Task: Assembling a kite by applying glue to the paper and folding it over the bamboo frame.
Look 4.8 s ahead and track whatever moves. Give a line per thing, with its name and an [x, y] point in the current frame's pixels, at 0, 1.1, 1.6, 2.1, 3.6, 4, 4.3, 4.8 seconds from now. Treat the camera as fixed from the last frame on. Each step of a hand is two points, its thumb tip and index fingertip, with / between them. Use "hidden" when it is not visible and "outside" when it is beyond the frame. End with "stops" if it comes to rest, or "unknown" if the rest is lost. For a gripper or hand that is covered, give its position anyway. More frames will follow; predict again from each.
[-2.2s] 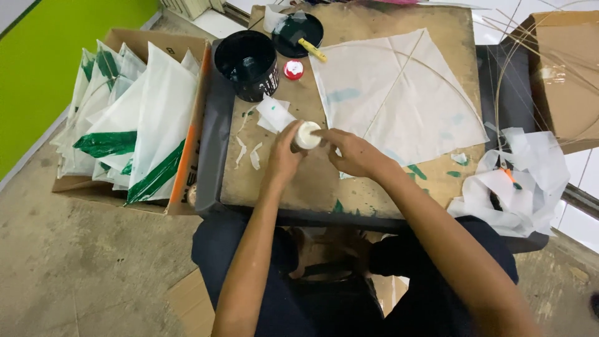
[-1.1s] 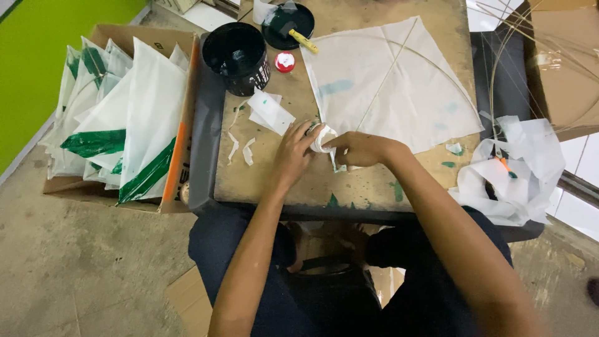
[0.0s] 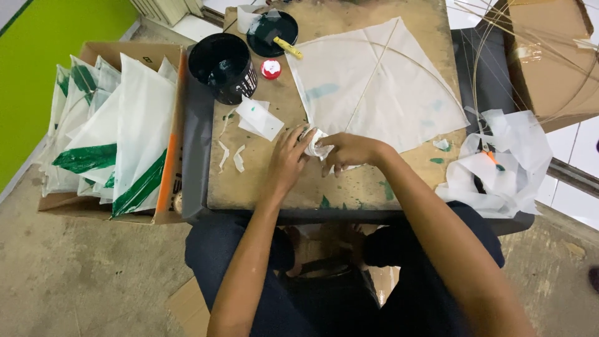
small white glue jar: [314, 142] [296, 130] [276, 126] stops
white paper kite with bamboo frame: [373, 90] [372, 94] [379, 94] [383, 90] [398, 97] [394, 95] stops
left hand: [309, 154]/[316, 127] [308, 139]/[301, 119] [339, 157]/[349, 147] [352, 146]/[355, 136] [303, 158]/[302, 139] [311, 158]/[312, 142] [307, 157]/[307, 141] [307, 159]/[306, 143]
right hand: [329, 165]/[308, 148] [366, 160]/[367, 126] [367, 139]/[368, 113] [366, 148]/[377, 112] [334, 174]/[325, 145] [327, 172]/[320, 148] [324, 173]/[318, 149] [333, 169]/[328, 151]

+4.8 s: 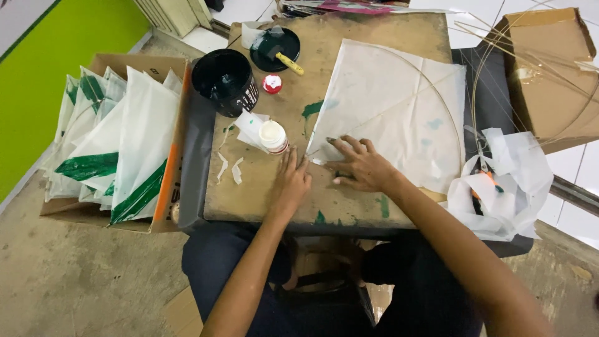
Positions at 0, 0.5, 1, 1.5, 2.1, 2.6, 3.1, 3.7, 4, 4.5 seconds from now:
small white glue jar: [273, 137] [273, 137] [273, 137] [273, 137] [273, 137] [273, 137] [278, 136] [299, 142] stops
left hand: [305, 173]/[305, 156] [304, 171]/[304, 151] [304, 172]/[308, 156] [306, 170]/[308, 154] [303, 167]/[304, 147] [302, 161]/[306, 141] [259, 148]/[254, 127] [288, 158]/[289, 132] stops
right hand: [331, 183]/[326, 165] [327, 183]/[324, 162] [323, 183]/[320, 161] [334, 183]/[329, 165] [346, 183]/[339, 160] [341, 173]/[337, 148] [304, 146]/[282, 128] [313, 164]/[302, 151] [313, 174]/[296, 161] [307, 173]/[294, 155]

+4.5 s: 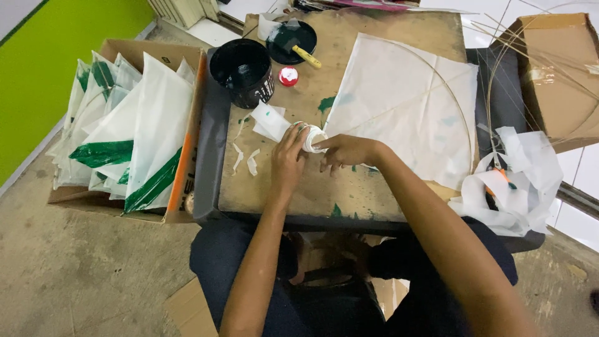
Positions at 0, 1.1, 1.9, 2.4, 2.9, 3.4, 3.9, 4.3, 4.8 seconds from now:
small white glue jar: [312, 138] [289, 129] stops
left hand: [301, 152]/[308, 127] [297, 144]/[271, 118] [328, 167]/[322, 146] [327, 163]/[320, 145] [326, 157]/[323, 134] [345, 173]/[348, 152] [343, 172]/[347, 153] [342, 170]/[353, 146] [341, 165]/[348, 139]
right hand: [325, 166]/[310, 149] [362, 140]/[357, 125] [362, 182]/[356, 161] [383, 185]/[375, 169] [377, 181]/[366, 160] [373, 184]/[364, 165] [403, 192]/[395, 176] [397, 176]/[389, 151] [394, 176]/[391, 148]

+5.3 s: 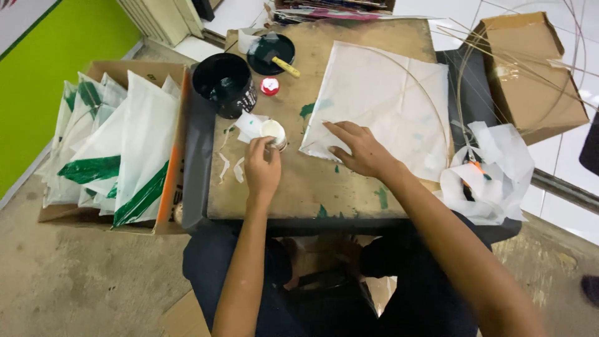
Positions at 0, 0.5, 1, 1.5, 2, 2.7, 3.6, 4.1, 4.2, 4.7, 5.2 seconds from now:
small white glue jar: [273, 134] [277, 135] [299, 143] [300, 146] [300, 146] [297, 145] [275, 140] stops
left hand: [273, 148]/[275, 141] [274, 144]/[264, 123] [294, 159]/[291, 132] [293, 159]/[296, 136] [293, 160]/[295, 137] [288, 158]/[287, 134] [337, 157]/[342, 147] [343, 163]/[347, 153] [343, 165]/[346, 155] [325, 157]/[332, 143] [322, 159]/[328, 143]
right hand: [331, 148]/[324, 124] [303, 153]/[282, 134] [329, 163]/[309, 147] [317, 172]/[302, 158] [310, 176]/[297, 158] [308, 163]/[300, 152] [404, 163]/[400, 131] [401, 161]/[400, 128] [394, 161]/[392, 132] [373, 170]/[366, 147] [345, 176]/[341, 154]

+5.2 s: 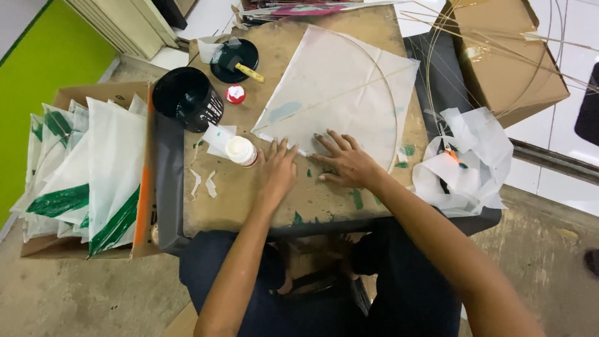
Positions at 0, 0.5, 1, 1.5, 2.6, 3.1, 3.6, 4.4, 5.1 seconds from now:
small white glue jar: [241, 152] [241, 152] [241, 152] [241, 152] [241, 152] [241, 152] [249, 151] [248, 146] [263, 149]
left hand: [291, 164]/[296, 147] [292, 164]/[297, 147] [287, 160]/[295, 141] [296, 161]/[306, 145] [298, 168]/[310, 151] [297, 162]/[308, 142] [248, 149]/[251, 136] [245, 164]/[230, 134] [254, 166]/[252, 137]
right hand: [317, 179]/[312, 157] [333, 177]/[330, 167] [321, 174]/[313, 150] [327, 177]/[322, 152] [343, 168]/[339, 142] [349, 162]/[343, 139] [291, 150]/[280, 129] [266, 160]/[251, 146] [267, 171]/[265, 159]

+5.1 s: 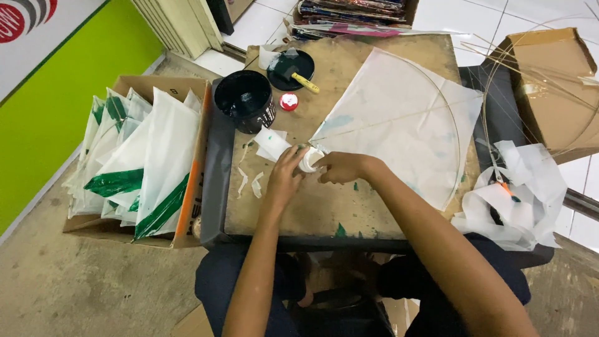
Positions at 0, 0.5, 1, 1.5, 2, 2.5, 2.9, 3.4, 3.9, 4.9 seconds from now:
small white glue jar: [310, 159] [311, 161] [296, 154] stops
left hand: [303, 174]/[308, 146] [304, 175]/[310, 149] [300, 169]/[285, 139] [341, 158]/[344, 143] [358, 168]/[360, 156] [351, 175]/[355, 159] [357, 181]/[359, 165] [356, 181]/[359, 163] [354, 178]/[365, 159] [358, 179]/[363, 164]
right hand: [319, 180]/[314, 169] [320, 181]/[312, 170] [336, 155]/[329, 138] [403, 184]/[398, 153] [389, 184]/[381, 156] [374, 189]/[366, 168] [372, 201]/[367, 180] [391, 192]/[382, 178] [398, 189]/[382, 165] [374, 193]/[369, 173]

